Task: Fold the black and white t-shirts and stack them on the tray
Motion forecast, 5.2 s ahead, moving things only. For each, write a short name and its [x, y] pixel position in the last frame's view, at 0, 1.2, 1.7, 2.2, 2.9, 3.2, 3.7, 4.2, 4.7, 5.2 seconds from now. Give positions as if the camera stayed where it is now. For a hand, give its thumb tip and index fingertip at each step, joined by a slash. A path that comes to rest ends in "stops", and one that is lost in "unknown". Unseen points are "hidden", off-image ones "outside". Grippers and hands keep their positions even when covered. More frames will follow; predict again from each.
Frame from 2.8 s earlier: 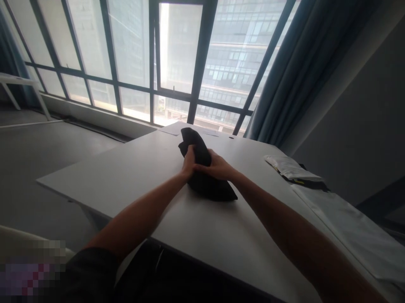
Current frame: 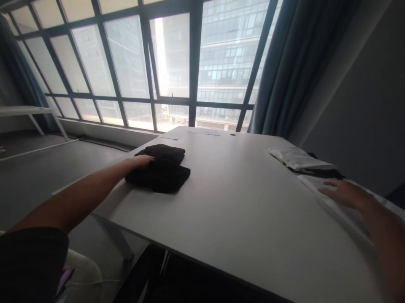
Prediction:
plain black garment: [159, 170] [142, 169] stops
long white garment: [335, 202] [294, 180] [238, 202] [239, 196] [243, 216] [247, 216] [233, 177] [235, 180] [247, 185] [242, 177]
left hand: [156, 164]/[154, 162] [228, 186]/[225, 169] [217, 179]/[219, 178] [222, 182]/[215, 183] [239, 197]/[239, 197] [234, 187]/[232, 189] [195, 160]/[190, 160] [216, 184]/[212, 182] [212, 178]/[210, 176] [203, 165]/[199, 158]

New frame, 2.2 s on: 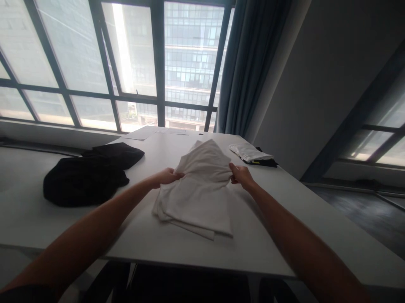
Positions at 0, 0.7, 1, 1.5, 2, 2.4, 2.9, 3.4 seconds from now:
long white garment: [199, 189] [200, 207] [202, 206] [197, 173] [196, 176] [207, 179] [202, 172] [205, 176]
left hand: [186, 179]/[181, 181] [200, 191]/[202, 191] [195, 182]/[196, 185] [160, 161]/[155, 161] [182, 182]/[179, 180] [178, 177]/[177, 175] [168, 165]/[165, 158] [164, 168]/[168, 169]
right hand: [228, 163]/[230, 172] [198, 184]/[203, 186] [205, 179]/[210, 177] [244, 176]/[244, 173] [234, 170]/[232, 169] [256, 193]/[257, 192] [237, 174]/[241, 166] unknown

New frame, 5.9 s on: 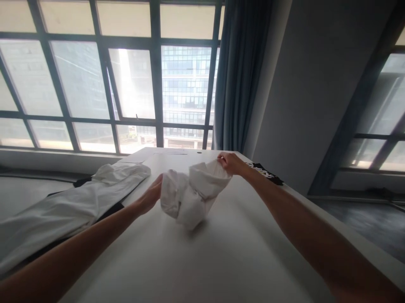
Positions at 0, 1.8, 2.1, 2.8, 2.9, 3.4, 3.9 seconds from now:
white t-shirt: [193, 192] hidden [123, 174] stops
black t-shirt with white and yellow print: [266, 173] [266, 173] [266, 173] [228, 198] [227, 197] [232, 198] [221, 192]
black Nike t-shirt: hidden hidden hidden [241, 221] [239, 222] [251, 231] [251, 231]
right hand: [219, 160]/[217, 161] [241, 190]/[239, 185] [250, 183]/[251, 180] [232, 211]/[227, 200] [233, 206]/[231, 204] [250, 205]/[242, 202] [229, 124]/[226, 131]

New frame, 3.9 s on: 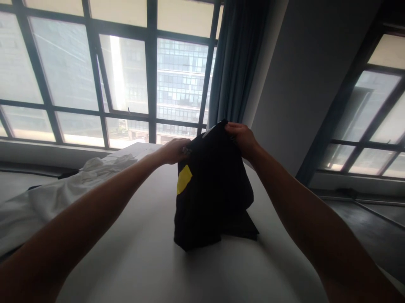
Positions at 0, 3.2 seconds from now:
black Nike t-shirt: [240, 226] [225, 208]
right hand: [221, 123]/[218, 129] [222, 183]/[224, 180]

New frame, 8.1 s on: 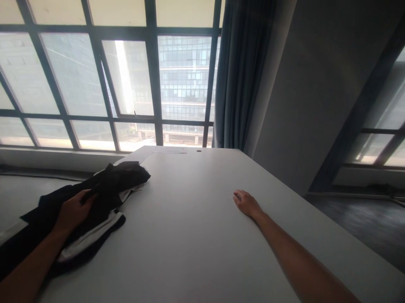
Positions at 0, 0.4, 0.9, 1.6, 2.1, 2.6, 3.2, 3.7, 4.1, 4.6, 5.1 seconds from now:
black Nike t-shirt: [101, 192] [161, 190] [192, 215] [199, 226] [200, 218] [203, 199] [201, 187] [202, 188] [202, 192] [202, 213] [206, 216]
left hand: [96, 194]/[96, 192] [176, 170]/[176, 170] [179, 205]/[171, 198] [181, 186]/[183, 182] [158, 182]/[159, 177] [188, 179]/[185, 174] [172, 165]/[173, 169] [178, 190]/[176, 182] [170, 185]/[173, 184] [172, 214]/[168, 211] [166, 240]/[172, 212]
right hand: [235, 197]/[234, 194] [235, 196]/[233, 195] [224, 194]/[222, 192] [204, 192]/[206, 188] [238, 188]/[238, 184] [223, 181]/[227, 176] [236, 171]/[235, 173] [238, 188]/[237, 192] [242, 192]/[241, 188] [237, 212]/[239, 208] [264, 223]/[260, 214]

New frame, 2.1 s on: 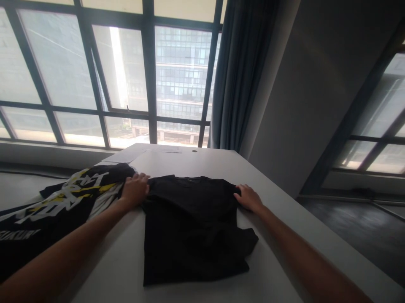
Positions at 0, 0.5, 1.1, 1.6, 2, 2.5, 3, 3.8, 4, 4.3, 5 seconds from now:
black Nike t-shirt: [193, 226] [198, 204] [196, 191] [197, 193] [197, 199] [196, 223] [200, 226] [198, 240] [195, 245] [196, 249] [211, 240]
left hand: [148, 186]/[149, 179] [182, 182]/[179, 176] [164, 165]/[166, 170] [170, 195]/[169, 184] [161, 190]/[164, 189] [162, 226]/[157, 221] [153, 256]/[162, 220] [153, 212]/[150, 203] [150, 191]/[145, 187] unknown
right hand: [235, 193]/[236, 188] [219, 184]/[223, 179] [233, 174]/[232, 176] [235, 194]/[235, 197] [241, 199]/[240, 194] [235, 221]/[236, 217] [263, 233]/[258, 223] [248, 217]/[246, 207] [246, 213]/[245, 209] stops

